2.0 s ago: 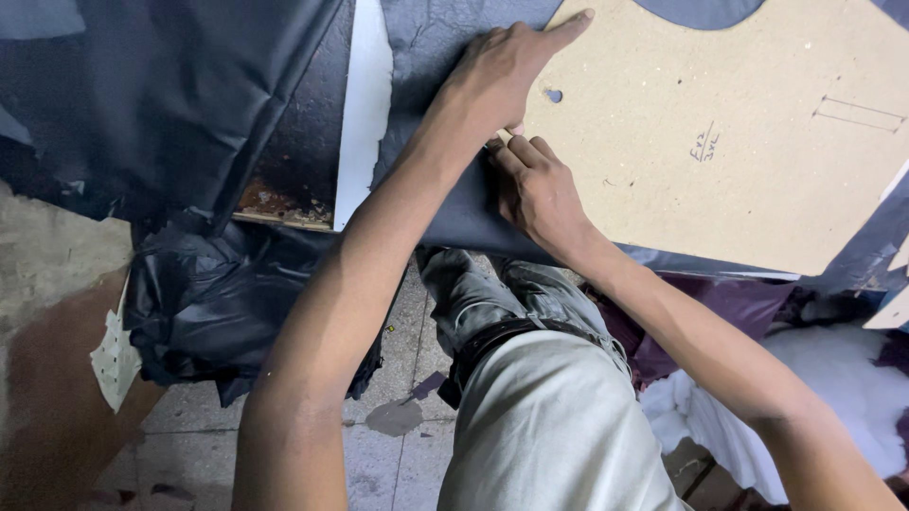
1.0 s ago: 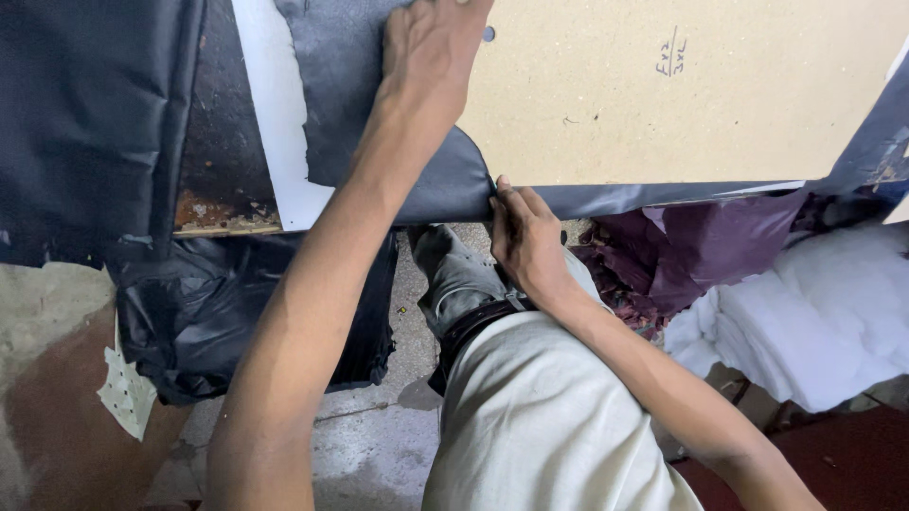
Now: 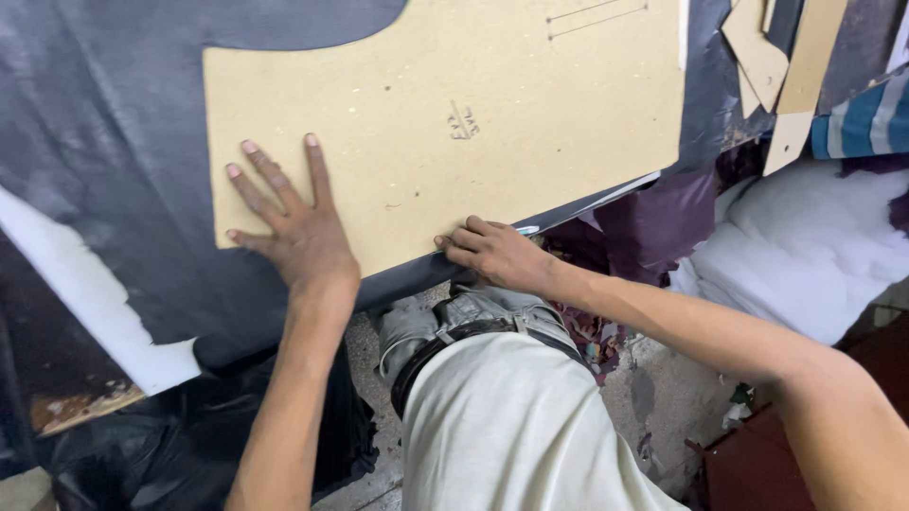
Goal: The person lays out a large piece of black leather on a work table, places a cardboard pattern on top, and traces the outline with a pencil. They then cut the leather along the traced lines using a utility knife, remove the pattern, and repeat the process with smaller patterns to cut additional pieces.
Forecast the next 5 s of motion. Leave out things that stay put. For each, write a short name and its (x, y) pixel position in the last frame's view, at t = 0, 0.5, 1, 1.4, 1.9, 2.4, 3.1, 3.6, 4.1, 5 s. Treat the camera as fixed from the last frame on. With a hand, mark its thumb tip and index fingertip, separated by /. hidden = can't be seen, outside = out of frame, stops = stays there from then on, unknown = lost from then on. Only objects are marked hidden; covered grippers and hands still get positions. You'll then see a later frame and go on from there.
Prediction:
large cardboard garment pattern: (454, 121) (471, 114) (440, 120) (664, 67) (816, 167) outside hidden hidden hidden hidden
teal utility knife: (523, 230) (667, 180) (722, 162) (660, 148) hidden hidden (735, 57) (648, 109) (650, 119) (645, 127)
black leather garment panel: hidden hidden hidden hidden hidden (475, 89) (486, 85) (428, 122) (425, 137) (428, 124)
left hand: (321, 243)/(308, 133) (302, 280)/(233, 162) (287, 296)/(255, 267) (261, 275)/(247, 273) (384, 242)/(368, 212) outside (250, 180)/(187, 176) (167, 187)/(167, 219) (268, 167)/(195, 146) outside
right hand: (472, 268)/(440, 242) (624, 213)/(596, 189) (673, 186)/(657, 164) (636, 158)/(650, 130) unknown

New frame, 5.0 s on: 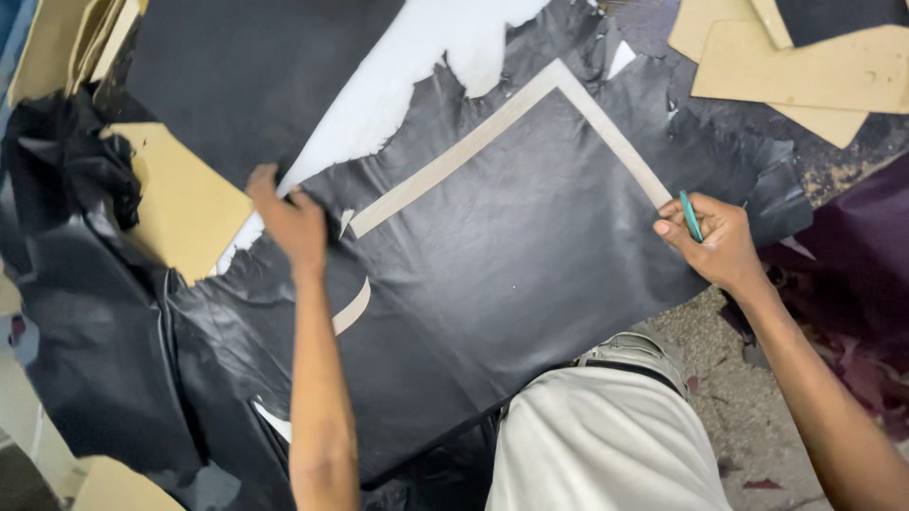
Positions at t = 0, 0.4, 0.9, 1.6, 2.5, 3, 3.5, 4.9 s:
teal utility knife: (690, 217) (685, 226) (689, 223) (635, 337) (565, 343) (658, 160) (682, 182) (663, 178)
black leather garment panel: (497, 263) (486, 282) (498, 263) (522, 210) (522, 210) (522, 210) hidden (555, 230)
black leather garment panel: (256, 78) (259, 67) (318, 185) (430, 347) (432, 360) (480, 299) (484, 286) (528, 247)
left hand: (301, 190)/(280, 164) (252, 197)/(245, 195) (326, 340)/(324, 349) (475, 309)/(449, 285) (398, 387)/(362, 379) (398, 413)/(393, 404) (343, 382)/(320, 374) (437, 318)/(403, 302)
right hand: (657, 225)/(662, 219) (655, 228)/(656, 226) (670, 216)/(661, 214) (604, 381)/(608, 317) (571, 354)/(559, 339) (617, 172)/(628, 155) (643, 204)/(681, 206) (637, 204)/(664, 190)

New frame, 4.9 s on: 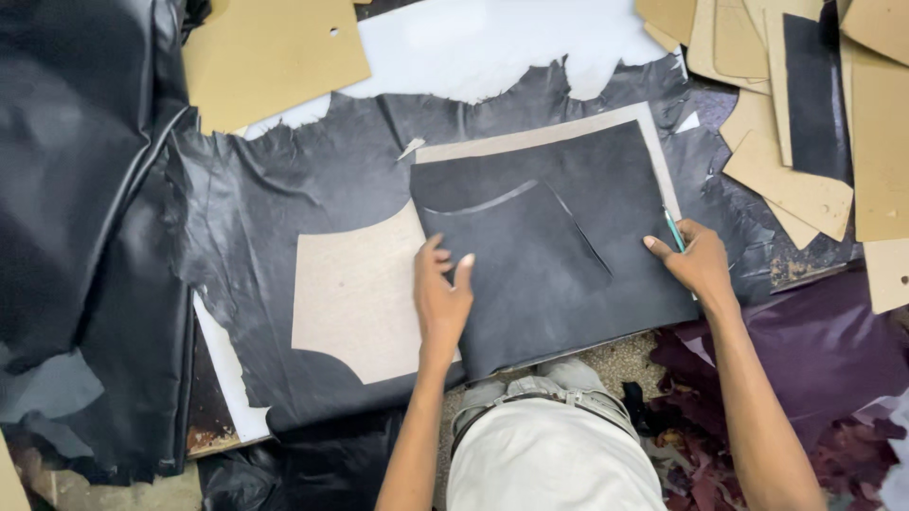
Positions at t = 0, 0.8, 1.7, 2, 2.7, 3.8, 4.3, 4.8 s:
teal utility knife: (675, 231) (700, 250) (699, 264) (708, 253) (601, 116) (708, 318) (663, 262) (629, 263)
black leather garment panel: (554, 255) (468, 287) hidden hidden hidden hidden hidden hidden
black leather garment panel: (547, 248) (488, 275) hidden hidden outside stops
ragged black leather offcut: hidden hidden hidden hidden hidden (709, 208) (486, 274) (460, 288)
left hand: (469, 264)/(440, 240) (488, 273)/(468, 252) (517, 106)/(515, 97) (441, 311)/(441, 302) (510, 296)/(506, 271) (643, 154)/(640, 142) (316, 296)/(306, 305) (319, 328)/(305, 332)
right hand: (649, 245)/(670, 243) (671, 254)/(672, 243) (669, 260)/(671, 258) (688, 252)/(693, 248) (604, 125)/(604, 106) (702, 324)/(703, 316) (661, 268)/(659, 262) (606, 278)/(624, 272)

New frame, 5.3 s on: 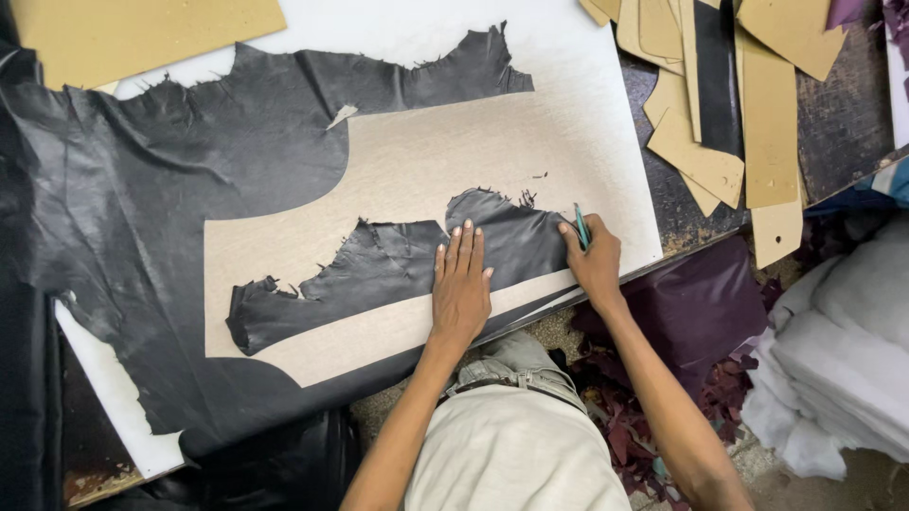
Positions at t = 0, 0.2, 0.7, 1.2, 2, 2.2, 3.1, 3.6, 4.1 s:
teal utility knife: (582, 227) (566, 231) (560, 240) (606, 225) (627, 133) (605, 98) (679, 87) (672, 93) (692, 103)
ragged black leather offcut: (405, 265) (407, 267) (416, 272) (426, 268) (412, 278) (409, 285) (407, 272) stops
small yellow cardboard pattern: hidden hidden hidden hidden (651, 22) (651, 22) (651, 22) (633, 19) (441, 152)
left hand: (484, 268)/(474, 230) (486, 260)/(473, 221) (484, 260)/(460, 227) (587, 272)/(571, 235) (467, 300)/(442, 276) (464, 309)/(441, 286) (574, 155)/(566, 135) (642, 43)/(614, 28) (474, 200)/(453, 186)
right hand: (561, 226)/(577, 239) (566, 228)/(572, 234) (562, 231)/(567, 228) (596, 218)/(596, 215) (613, 130)/(612, 121) (589, 96)/(587, 90) (659, 97)/(694, 64) (654, 103)/(685, 68) (662, 121)/(680, 101)

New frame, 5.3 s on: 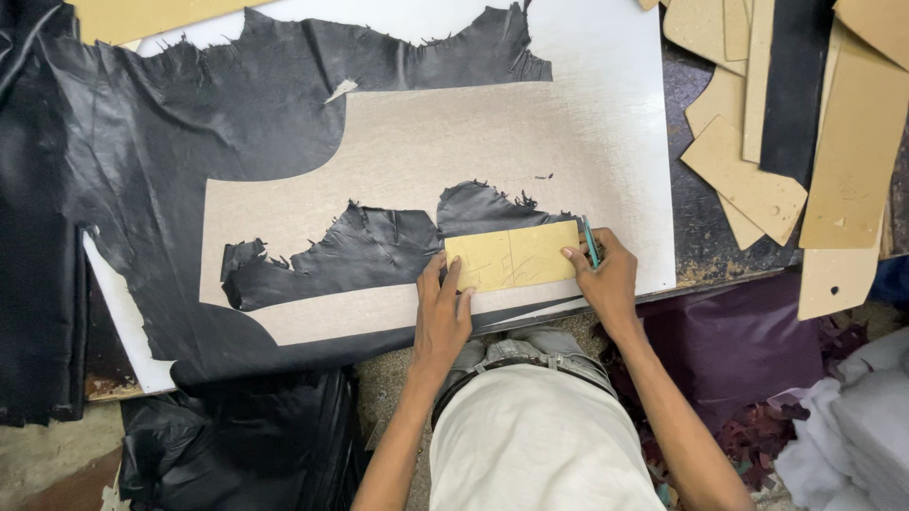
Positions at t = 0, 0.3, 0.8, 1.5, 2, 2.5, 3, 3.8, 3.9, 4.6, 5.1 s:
teal utility knife: (591, 244) (594, 243) (581, 219) (550, 212) (602, 284) (601, 287) (562, 239) (526, 226) (532, 228) (575, 244) (557, 311)
left hand: (471, 290)/(458, 258) (479, 295)/(458, 257) (509, 302)/(496, 254) (525, 296)/(541, 256) (525, 287)/(536, 248) (522, 289)/(519, 247) (518, 295)/(537, 251) (537, 307)/(546, 272) (535, 306)/(546, 268) (525, 301)/(549, 260) (512, 305)/(554, 257)
right hand: (567, 251)/(580, 249) (562, 248)/(580, 250) (547, 237)/(572, 215) (533, 218)/(546, 216) (571, 286)/(582, 261) (564, 284)/(577, 265) (564, 255)/(559, 230) (554, 254)/(527, 226) (602, 247)/(575, 219) (575, 256)/(580, 238) (555, 310)/(567, 300)

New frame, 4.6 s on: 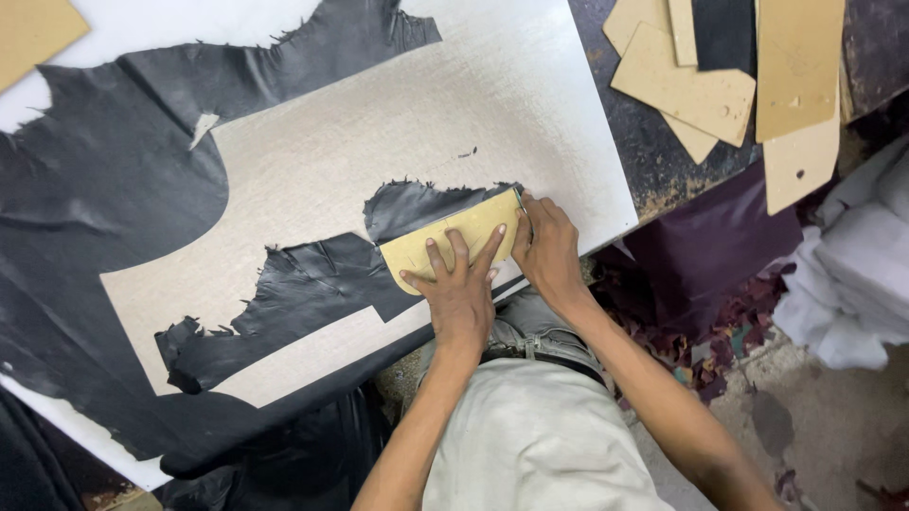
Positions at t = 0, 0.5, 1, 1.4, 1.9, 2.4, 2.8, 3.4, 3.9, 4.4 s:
teal utility knife: (521, 203) (524, 275) (413, 289) (420, 299) (428, 311) (478, 310) (519, 309) (661, 214) (593, 197) (624, 143)
ragged black leather offcut: (330, 284) (330, 284) (330, 284) (330, 284) (330, 284) (330, 284) (330, 284) (330, 284) (330, 284) (337, 267)
small yellow cardboard pattern: (452, 241) (459, 236) (476, 235) (486, 237) (487, 240) (498, 233) (503, 232) (477, 235) (489, 268) (540, 73)
small black leather flap piece: hidden hidden hidden hidden hidden hidden hidden hidden (496, 250) (524, 122)
left hand: (490, 274)/(499, 228) (478, 280)/(504, 222) (424, 236)/(494, 205) (430, 235)/(499, 201) (447, 223)/(512, 195) (454, 230)/(518, 193) (466, 224)/(518, 192) (450, 244)/(492, 198) (472, 276)/(483, 243) (486, 198)/(502, 161)
right hand: (525, 217)/(524, 195) (521, 276)/(530, 260) (419, 302)/(418, 277) (399, 278)/(394, 259) (435, 328)/(431, 303) (430, 309)/(420, 286) (466, 314)/(437, 289) (598, 248)/(564, 229) (596, 204)/(585, 199) (581, 122)/(581, 136)

